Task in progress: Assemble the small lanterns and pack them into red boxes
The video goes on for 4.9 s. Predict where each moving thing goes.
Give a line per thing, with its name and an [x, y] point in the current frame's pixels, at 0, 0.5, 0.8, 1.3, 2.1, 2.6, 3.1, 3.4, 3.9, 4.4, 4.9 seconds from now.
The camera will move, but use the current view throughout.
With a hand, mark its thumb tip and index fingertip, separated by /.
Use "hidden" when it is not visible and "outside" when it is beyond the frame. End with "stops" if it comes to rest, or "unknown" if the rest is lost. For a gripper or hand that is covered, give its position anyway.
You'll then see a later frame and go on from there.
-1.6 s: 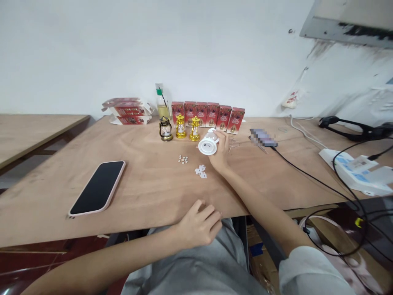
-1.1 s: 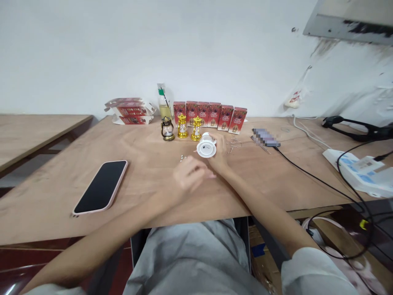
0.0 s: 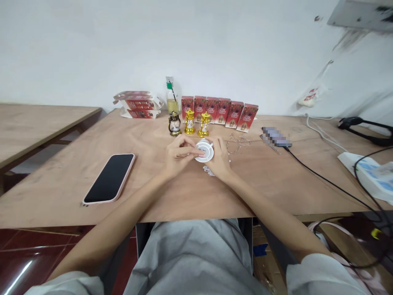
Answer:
white lantern: [204, 150] [203, 151] [202, 152] [204, 151] [202, 151] [208, 143] [199, 135] [200, 142] [197, 147] [193, 146] [188, 148]
thin wire lantern handle: hidden hidden hidden hidden hidden hidden hidden hidden hidden [225, 144] [209, 142]
left hand: [202, 153]/[204, 154] [201, 150]/[202, 151] [201, 152]/[202, 152] [202, 154]/[203, 153] [205, 153]/[202, 146] [208, 156]/[202, 144] [199, 149]/[193, 138] [195, 156]/[193, 138] [187, 150]/[188, 141] [183, 145]/[186, 138] [179, 138]/[180, 140]
right hand: [199, 153]/[204, 140] [199, 154]/[202, 140] [199, 154]/[202, 140] [201, 153]/[203, 139] [201, 153]/[204, 139] [208, 146]/[207, 132] [225, 140]/[227, 129] [225, 144]/[241, 140] [226, 148]/[229, 140] [223, 149]/[225, 136] [204, 151]/[212, 127]

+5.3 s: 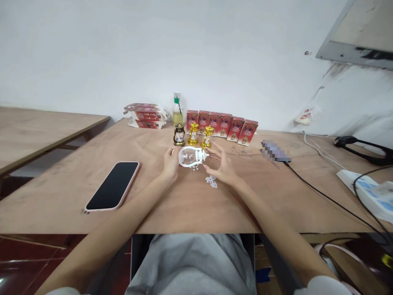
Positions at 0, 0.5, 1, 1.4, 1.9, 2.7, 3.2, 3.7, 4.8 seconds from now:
white lantern: [191, 157] [191, 157] [191, 158] [192, 157] [187, 153] [191, 156] [195, 162] [194, 160] [202, 157]
thin wire lantern handle: [209, 156] [209, 157] [207, 161] [208, 159] [206, 165] [211, 161] [214, 163] [215, 163] [222, 152]
left hand: [182, 148]/[183, 150] [182, 147]/[182, 151] [182, 147]/[182, 150] [183, 149]/[183, 151] [178, 148]/[178, 149] [181, 148]/[181, 149] [189, 149]/[189, 151] [185, 147]/[187, 149] [201, 155]/[194, 153]
right hand: [205, 167]/[213, 142] [206, 165]/[209, 144] [199, 171]/[205, 148] [202, 168]/[206, 147] [207, 162]/[205, 162] [213, 153]/[211, 154] [211, 157]/[213, 156] [211, 157]/[216, 152] [221, 148]/[228, 147]

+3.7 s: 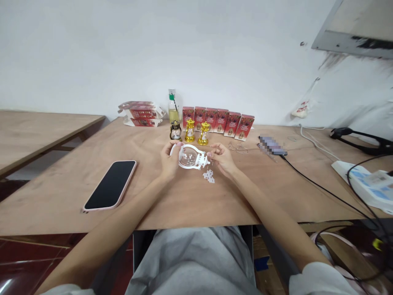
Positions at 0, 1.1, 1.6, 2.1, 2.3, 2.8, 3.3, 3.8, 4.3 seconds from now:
white lantern: [190, 157] [198, 154] [202, 151] [217, 147] [214, 149] [214, 147] [216, 146] [215, 148] [215, 144]
red lantern box with white flaps: [139, 105] [139, 105] [139, 105] [139, 105] [139, 105] [143, 108] [157, 121] [189, 151] [183, 152]
thin wire lantern handle: [211, 159] [218, 147] hidden hidden hidden hidden hidden hidden hidden
left hand: [180, 143]/[182, 146] [197, 151]/[189, 150] [197, 150]/[191, 148] [171, 139]/[169, 134] [156, 133]/[152, 125] [157, 122]/[146, 106] unknown
right hand: [207, 153]/[212, 147] [216, 143]/[223, 143] [204, 151]/[208, 144] [211, 150]/[222, 142] [209, 152]/[218, 142] [217, 149]/[221, 138] [213, 153]/[214, 142] [211, 153]/[207, 145] [204, 156]/[203, 159]

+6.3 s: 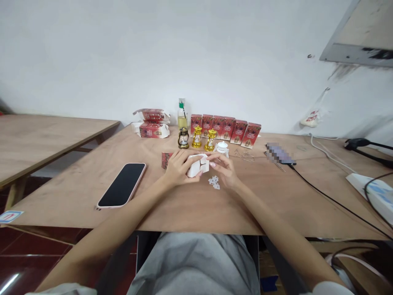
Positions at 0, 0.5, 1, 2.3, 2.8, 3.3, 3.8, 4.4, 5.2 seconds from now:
white lantern: [222, 150] [222, 150] [222, 150] [222, 150] [221, 154] [244, 131] [208, 139] [205, 152] hidden
red lantern box with white flaps: [185, 163] [185, 164] [184, 164] [192, 156] [199, 161] [204, 163] stops
left hand: [200, 170]/[203, 157] [202, 174]/[205, 160] [202, 175]/[204, 163] [190, 149]/[183, 133] [202, 164]/[187, 147] [208, 173]/[193, 155] [209, 173]/[195, 155] [209, 175]/[196, 147] [206, 173]/[207, 151]
right hand: [211, 164]/[209, 161] [205, 168]/[210, 160] [203, 171]/[206, 157] [197, 179]/[191, 171] [216, 156]/[233, 134] [244, 129]/[265, 110] [206, 146]/[215, 117] [206, 157]/[210, 153] [208, 149]/[213, 125]

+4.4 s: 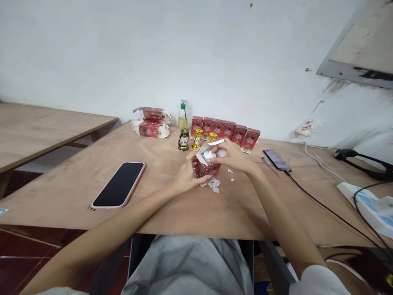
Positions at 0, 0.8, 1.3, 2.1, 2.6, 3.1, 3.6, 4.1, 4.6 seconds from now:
red lantern box with white flaps: [206, 167] [209, 167] [208, 168] [210, 164] [272, 137] [263, 144] [261, 145] [257, 142] [257, 142]
left hand: [209, 178]/[198, 149] [206, 176]/[209, 154] [206, 174]/[203, 153] [207, 176]/[201, 148] [203, 180]/[200, 162] [203, 179]/[199, 164] [203, 180]/[199, 164] [206, 176]/[200, 160] [208, 174]/[209, 166]
right hand: [207, 160]/[211, 156] [211, 152]/[216, 129] [210, 154]/[207, 154] [205, 173]/[207, 151] [265, 138]/[286, 128] [257, 145]/[266, 131] [251, 140]/[260, 124] [220, 126]/[224, 118] [194, 137]/[195, 125]

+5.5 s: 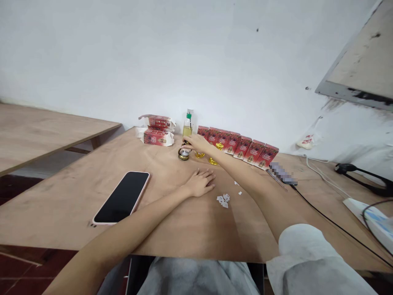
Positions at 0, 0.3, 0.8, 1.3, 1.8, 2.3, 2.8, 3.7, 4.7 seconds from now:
bronze lantern: [185, 151] [189, 149] [169, 145] [165, 160] stops
gold lantern: [200, 152] [205, 152] [183, 157] [183, 162] stops
gold lantern: [216, 154] [216, 154] [216, 154] [216, 154] [216, 154] [201, 157] stops
red lantern box: [232, 143] [232, 143] [232, 143] [232, 143] [232, 143] [232, 143] [232, 143] [230, 147] [203, 141]
red lantern box: [243, 147] [243, 147] [243, 147] [243, 147] [243, 147] [243, 147] [243, 147] [243, 152] [215, 144]
right hand: [181, 148]/[183, 143] [187, 143]/[191, 141] [171, 132]/[176, 140] [160, 155]/[166, 149] [187, 133]/[189, 128] [195, 147]/[199, 147] [228, 140]/[235, 125] [229, 149]/[231, 135] [252, 145]/[258, 134]

